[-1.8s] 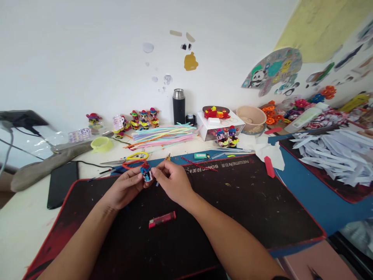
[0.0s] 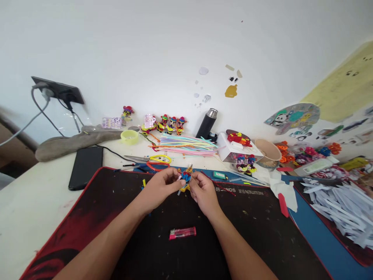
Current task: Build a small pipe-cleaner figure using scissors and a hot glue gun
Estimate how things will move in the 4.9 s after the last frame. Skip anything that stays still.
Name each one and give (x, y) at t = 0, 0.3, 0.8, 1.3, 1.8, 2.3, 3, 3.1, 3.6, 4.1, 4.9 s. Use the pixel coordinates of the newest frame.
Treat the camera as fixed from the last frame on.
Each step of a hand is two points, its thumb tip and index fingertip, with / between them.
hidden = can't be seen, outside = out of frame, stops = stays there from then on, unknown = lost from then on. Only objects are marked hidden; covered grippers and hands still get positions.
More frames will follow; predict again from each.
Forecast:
small blue pipe-cleaner figure: (185, 179) (186, 178) (187, 178) (188, 180) (187, 180) (186, 179) (171, 165) (171, 165) (172, 166) stops
left hand: (188, 181)/(179, 182) (188, 183)/(181, 183) (189, 184)/(182, 183) (189, 184)/(183, 183) (189, 186)/(184, 183) (189, 184)/(183, 183) (174, 166)/(169, 168) (174, 166)/(168, 167) (174, 166)/(168, 169) (174, 166)/(169, 170) (177, 169)/(170, 172)
right hand: (189, 176)/(189, 182) (188, 175)/(189, 182) (187, 175)/(189, 182) (188, 175)/(189, 182) (187, 176)/(188, 182) (187, 176)/(188, 183) (178, 195)/(178, 197) (175, 198)/(175, 199) (175, 190)/(175, 189) (172, 190)/(173, 185) (173, 193)/(174, 189)

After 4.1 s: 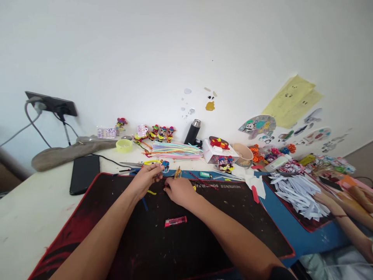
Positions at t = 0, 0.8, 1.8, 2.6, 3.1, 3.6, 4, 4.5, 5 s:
small blue pipe-cleaner figure: (165, 166) (166, 167) (167, 170) (168, 165) (171, 169) stops
left hand: (167, 166)/(163, 170) (169, 168)/(164, 172) (170, 169)/(164, 172) (169, 166)/(165, 169) (172, 169)/(167, 169) (173, 170)/(167, 172) (174, 170)/(167, 172) (174, 170)/(167, 173) (169, 165)/(166, 172)
right hand: (165, 189)/(166, 185) (166, 191)/(167, 188) (166, 193)/(167, 193) (169, 168)/(169, 172) (172, 171)/(172, 176) (172, 172)/(173, 177) stops

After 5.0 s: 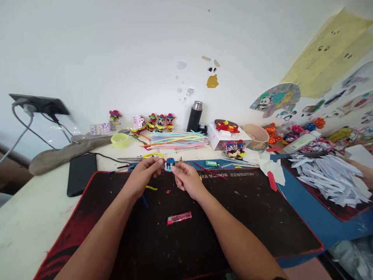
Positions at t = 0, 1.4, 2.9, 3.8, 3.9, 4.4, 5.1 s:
left hand: (165, 159)/(164, 166) (167, 166)/(164, 170) (168, 165)/(164, 168) (168, 164)/(165, 169) (168, 165)/(165, 169) (169, 164)/(165, 170) (173, 170)/(166, 169)
right hand: (171, 166)/(174, 172) (169, 170)/(172, 175) (167, 171)/(174, 176) stops

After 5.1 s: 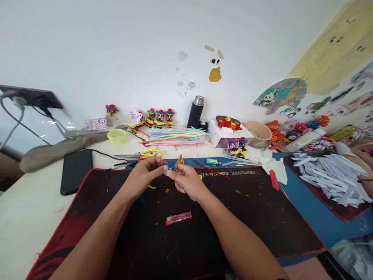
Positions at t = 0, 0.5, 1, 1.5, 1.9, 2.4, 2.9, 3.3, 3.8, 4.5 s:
small blue pipe-cleaner figure: (170, 167) (169, 168) (172, 169) (173, 170) (171, 170) (169, 169) (169, 169) (169, 169) (154, 157) (158, 157)
left hand: (173, 169)/(165, 167) (171, 170)/(167, 166) (174, 176)/(168, 172) (171, 172)/(169, 165) (173, 176)/(169, 170) (171, 172)/(166, 166) (169, 166)/(167, 168) (170, 169)/(166, 167) (153, 156)/(156, 158) (158, 156)/(156, 159)
right hand: (166, 171)/(176, 176) (167, 170)/(175, 176) (168, 172)/(172, 175) (168, 171)/(170, 174) (169, 171)/(171, 176) (172, 168)/(171, 174) (172, 168)/(172, 174) (170, 170)/(172, 176) (170, 169)/(168, 174) (167, 175)/(167, 179)

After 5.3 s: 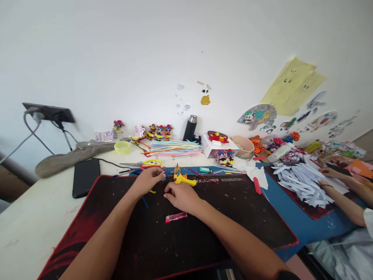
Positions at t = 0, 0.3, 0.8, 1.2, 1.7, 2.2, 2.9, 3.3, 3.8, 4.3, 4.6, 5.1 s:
small blue pipe-cleaner figure: (162, 175) (161, 175) (161, 173) (162, 173) (159, 174) (149, 179) (149, 178) (152, 175) (164, 179) (163, 180) (164, 177) (165, 175)
tiny red-orange pipe-cleaner ring: (165, 194) (165, 196) (170, 189) (173, 185) (173, 187) (178, 188) (178, 189) (176, 193) (175, 195) (172, 199) (172, 197) (173, 195)
left hand: (168, 175)/(165, 175) (167, 177)/(165, 177) (163, 169)/(161, 169) (163, 171)/(162, 173) (160, 168)/(152, 169) (154, 165)/(144, 162) (151, 184)/(149, 178) (153, 176)/(151, 177) (162, 182)/(156, 181) (162, 188)/(156, 187) (162, 185)/(157, 188) (172, 197)/(172, 200)
right hand: (165, 196)/(164, 193) (165, 198)/(165, 195) (170, 190)/(170, 188) (173, 185)/(174, 184) (174, 189)/(174, 188) (177, 190)/(177, 190) (179, 193)/(177, 193) (176, 195)/(175, 196) (175, 198)/(173, 199) (172, 202)/(171, 202) (172, 201)/(171, 201) (174, 199)/(172, 200)

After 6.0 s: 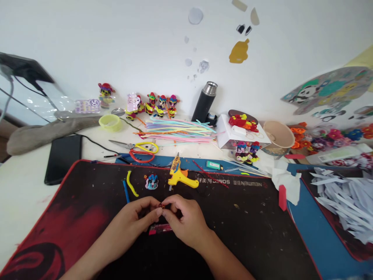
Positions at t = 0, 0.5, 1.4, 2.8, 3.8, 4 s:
tiny red-orange pipe-cleaner ring: (161, 206) (161, 206) (162, 199) (170, 190) (175, 185) (175, 184)
yellow hot glue gun: (179, 177) (179, 177) (179, 177) (191, 172) (189, 175) (189, 175)
left hand: (165, 208)/(163, 216) (167, 207)/(163, 216) (162, 197)/(160, 204) (170, 189)/(168, 195) (180, 180)/(174, 188) (180, 180)/(176, 186)
right hand: (162, 211)/(160, 207) (162, 211)/(159, 205) (180, 187)/(179, 185) (178, 176)/(180, 178) (175, 181)/(178, 180) (175, 181)/(178, 179)

